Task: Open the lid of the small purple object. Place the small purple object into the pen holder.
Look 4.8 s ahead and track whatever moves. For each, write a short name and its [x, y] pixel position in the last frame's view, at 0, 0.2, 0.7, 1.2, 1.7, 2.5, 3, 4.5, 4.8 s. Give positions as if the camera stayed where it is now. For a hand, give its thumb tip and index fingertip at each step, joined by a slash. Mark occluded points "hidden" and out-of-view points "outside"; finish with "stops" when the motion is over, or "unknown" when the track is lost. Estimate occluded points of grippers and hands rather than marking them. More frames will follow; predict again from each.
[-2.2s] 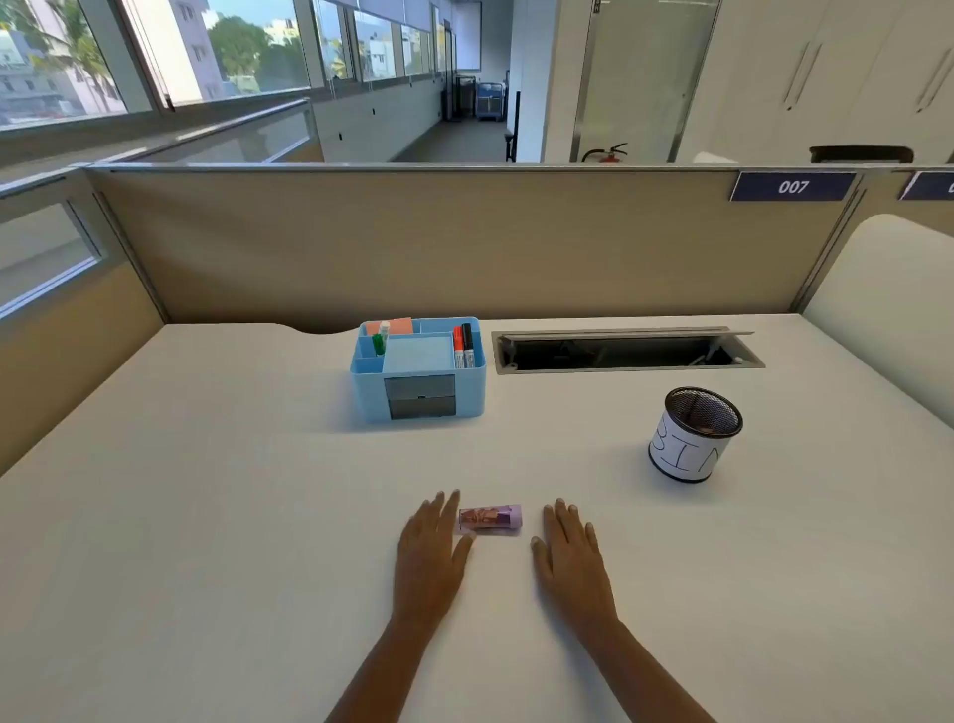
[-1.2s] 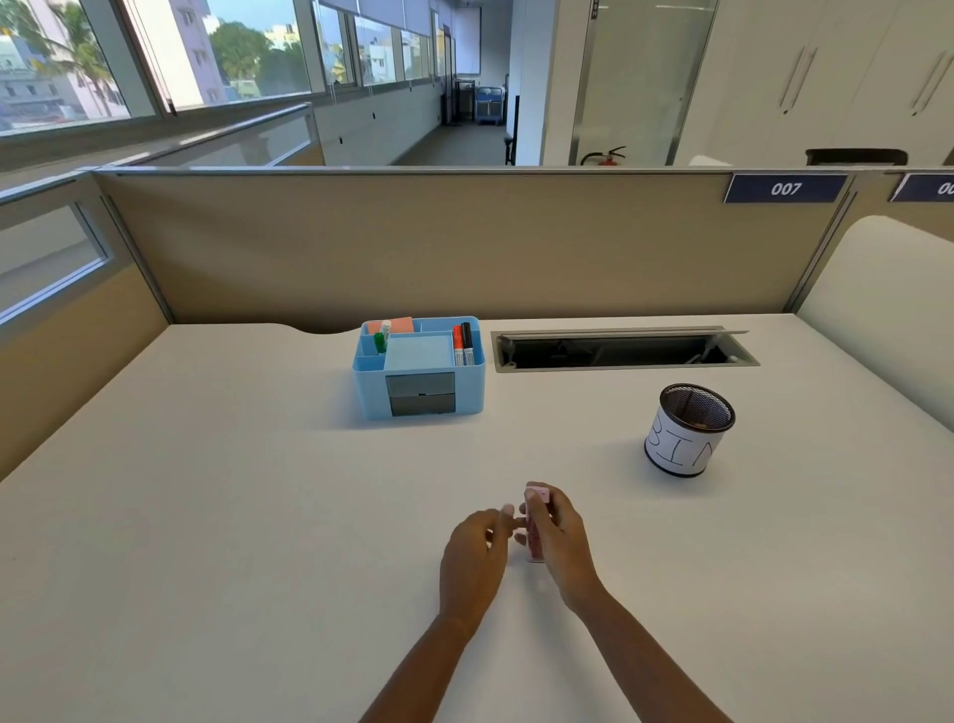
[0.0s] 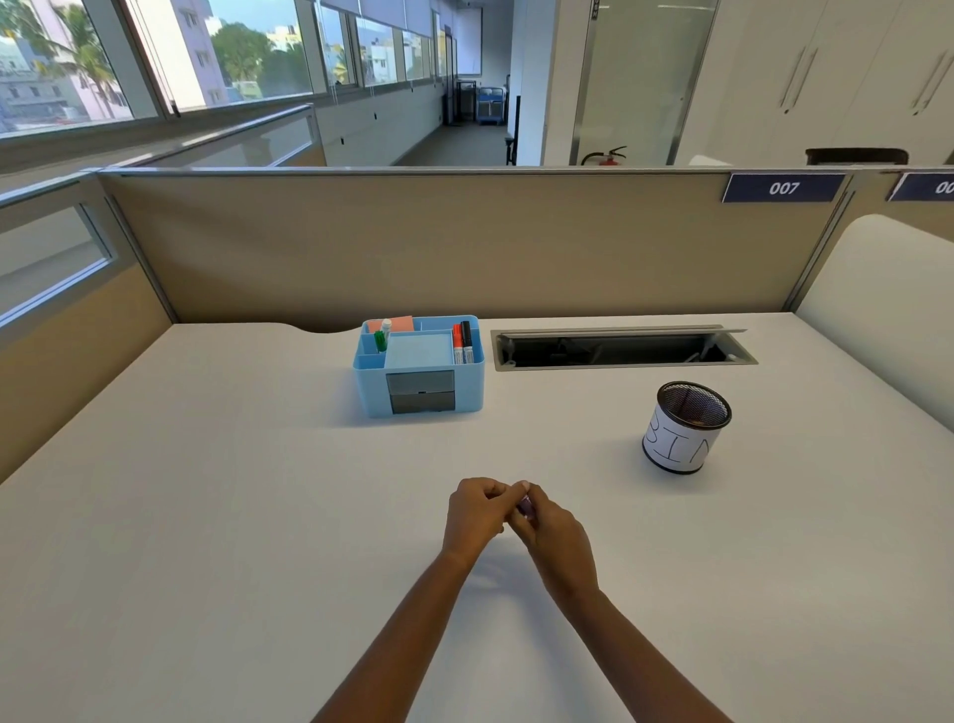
translucent purple sharpener container: [526, 510] [526, 507] [542, 516] [570, 510] [687, 446] [721, 399] [725, 396] [608, 425] [534, 429]
small purple lid: hidden hidden [495, 493] [486, 502] [476, 511] stops
left hand: [519, 478]/[519, 498] [518, 475]/[519, 493] [498, 488]/[490, 472] [491, 512]/[490, 490] [586, 470]/[557, 426] [707, 445]/[637, 395] [713, 441]/[662, 399] [604, 434]/[598, 423] [538, 435]/[532, 431]
right hand: [507, 500]/[515, 485] [507, 497]/[516, 474] [536, 520]/[532, 503] [558, 512]/[561, 486] [671, 447]/[676, 434] [717, 407]/[718, 390] [720, 400]/[719, 384] [620, 422]/[612, 425] [560, 460]/[557, 459]

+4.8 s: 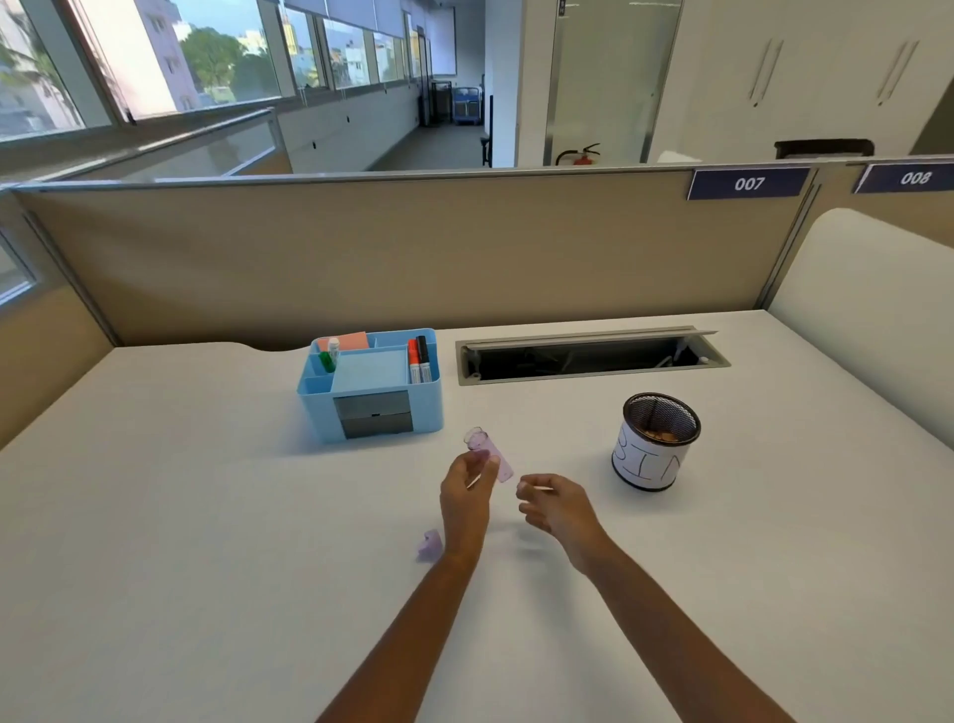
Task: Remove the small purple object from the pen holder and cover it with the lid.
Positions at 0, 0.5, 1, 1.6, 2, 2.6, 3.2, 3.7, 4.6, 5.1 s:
translucent purple sharpener container: [489, 455] [417, 448] [429, 468] [439, 492] [447, 495] [465, 489] [470, 495] [468, 507] [466, 495] [455, 492]
small purple lid: [431, 546] [431, 546] [470, 509] [469, 481] [470, 480] [478, 468] [481, 468] [482, 491] [474, 465] [456, 469]
left hand: [494, 461]/[489, 455] [413, 453]/[412, 445] [427, 480]/[425, 460] [438, 496]/[435, 473] [447, 495]/[445, 472] [460, 490]/[454, 471] [467, 496]/[465, 479] [463, 509]/[460, 489] [459, 493]/[466, 484] [452, 498]/[459, 486]
right hand: [518, 486]/[516, 485] [416, 552]/[408, 519] [456, 512]/[470, 506] [467, 478]/[471, 466] [471, 478]/[474, 460] [444, 536]/[478, 456] [446, 533]/[478, 457] [490, 483]/[482, 468] [448, 529]/[478, 453] [449, 503]/[471, 467]

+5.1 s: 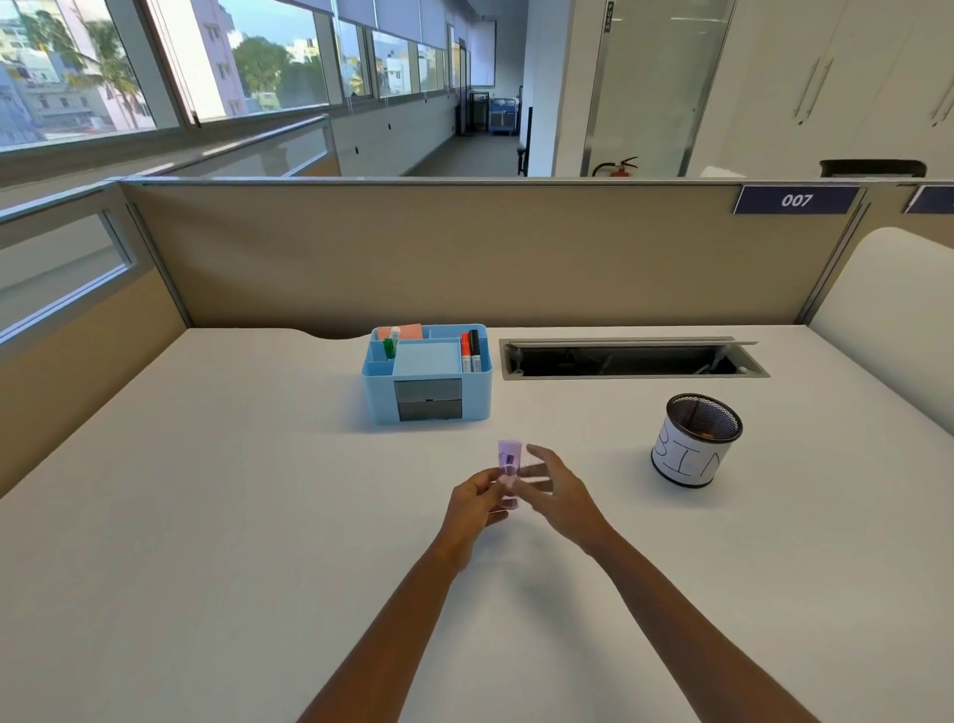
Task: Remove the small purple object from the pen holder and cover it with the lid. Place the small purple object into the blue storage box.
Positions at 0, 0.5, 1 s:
translucent purple sharpener container: [508, 471] [488, 459] [451, 367]
small purple lid: [510, 450] [480, 446] [433, 367]
left hand: [505, 476]/[510, 467] [492, 478]/[485, 465] [453, 499]/[423, 464]
right hand: [505, 479]/[523, 450] [487, 460]/[495, 455] [449, 373]/[452, 353]

